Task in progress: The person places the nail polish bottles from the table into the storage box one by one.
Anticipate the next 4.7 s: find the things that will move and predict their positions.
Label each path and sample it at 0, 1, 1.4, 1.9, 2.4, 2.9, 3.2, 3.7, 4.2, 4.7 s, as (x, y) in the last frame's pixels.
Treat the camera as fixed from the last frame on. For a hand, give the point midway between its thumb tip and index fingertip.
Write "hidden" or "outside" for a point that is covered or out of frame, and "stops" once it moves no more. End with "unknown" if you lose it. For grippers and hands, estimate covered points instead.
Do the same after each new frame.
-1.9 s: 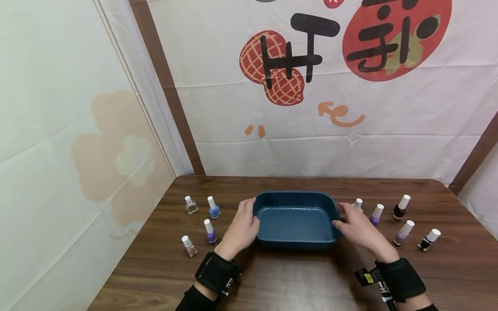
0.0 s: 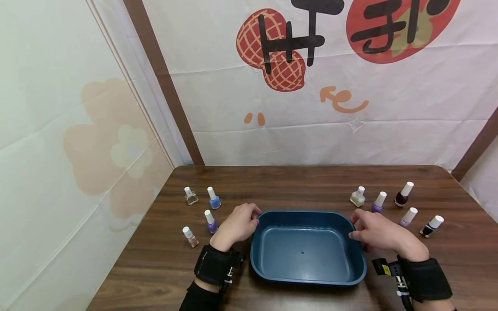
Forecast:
purple nail polish bottle: (378, 203) (378, 203) (378, 203) (376, 202) (377, 201) (377, 201) (376, 200) (377, 200) (377, 195) (375, 184)
right hand: (338, 230) (359, 199) (373, 188) (368, 202) (368, 205) (369, 204) (369, 203) (369, 201) (366, 196) (366, 184)

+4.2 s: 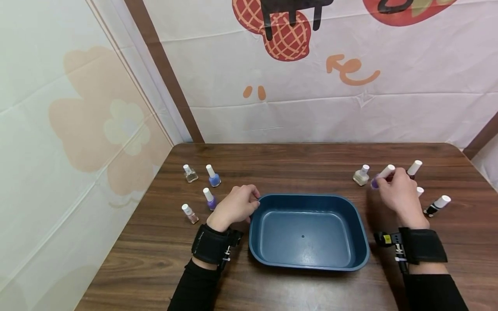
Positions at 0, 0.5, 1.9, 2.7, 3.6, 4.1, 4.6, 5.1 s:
purple nail polish bottle: (383, 177) (382, 166) (275, 202) (270, 208) stops
right hand: (371, 178) (371, 166) (264, 203) (260, 210) (259, 212) stops

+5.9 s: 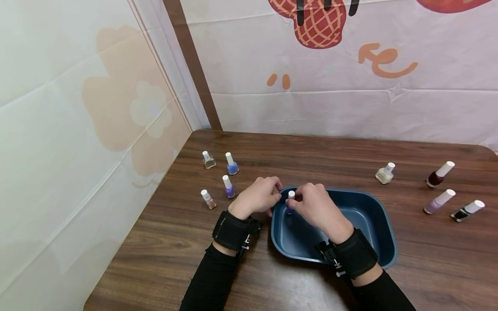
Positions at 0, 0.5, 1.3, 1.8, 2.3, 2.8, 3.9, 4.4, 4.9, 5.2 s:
right hand: (278, 204) (295, 184) (389, 155) (392, 158) (389, 161) (382, 165) (376, 169) (376, 169) (377, 169) (380, 167)

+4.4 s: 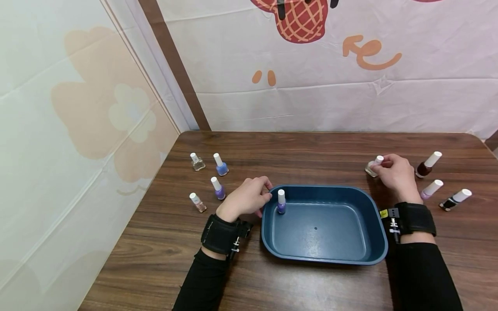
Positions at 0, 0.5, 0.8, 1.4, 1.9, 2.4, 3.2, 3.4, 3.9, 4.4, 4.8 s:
square pearly white nail polish bottle: (374, 167) (376, 166) (377, 164) (381, 158) (385, 152) (381, 150) (363, 153) (355, 156) (338, 162) (325, 171) (318, 175)
right hand: (365, 163) (366, 163) (368, 160) (371, 153) (375, 148) (372, 146) (353, 148) (345, 151) (328, 159) (314, 168) (307, 172)

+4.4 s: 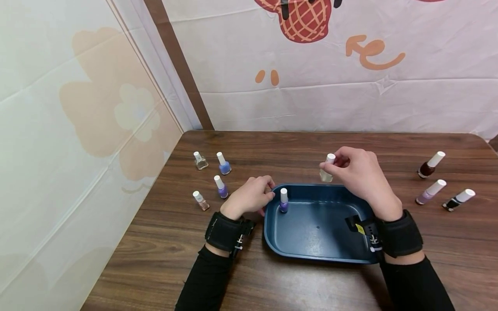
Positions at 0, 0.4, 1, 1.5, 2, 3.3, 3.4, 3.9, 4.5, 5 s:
square pearly white nail polish bottle: (328, 169) (321, 173) (313, 181) (309, 189) (308, 192) (305, 203) stops
right hand: (316, 166) (310, 171) (302, 179) (299, 187) (298, 192) (295, 203) (295, 203) (294, 204) stops

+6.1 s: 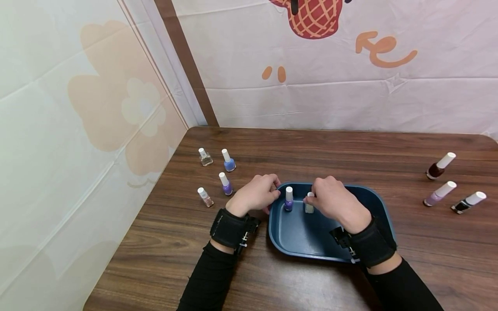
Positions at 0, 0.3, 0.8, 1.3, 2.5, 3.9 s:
right hand: (298, 204) (298, 206) (300, 205) (305, 197) (380, 161) (458, 179)

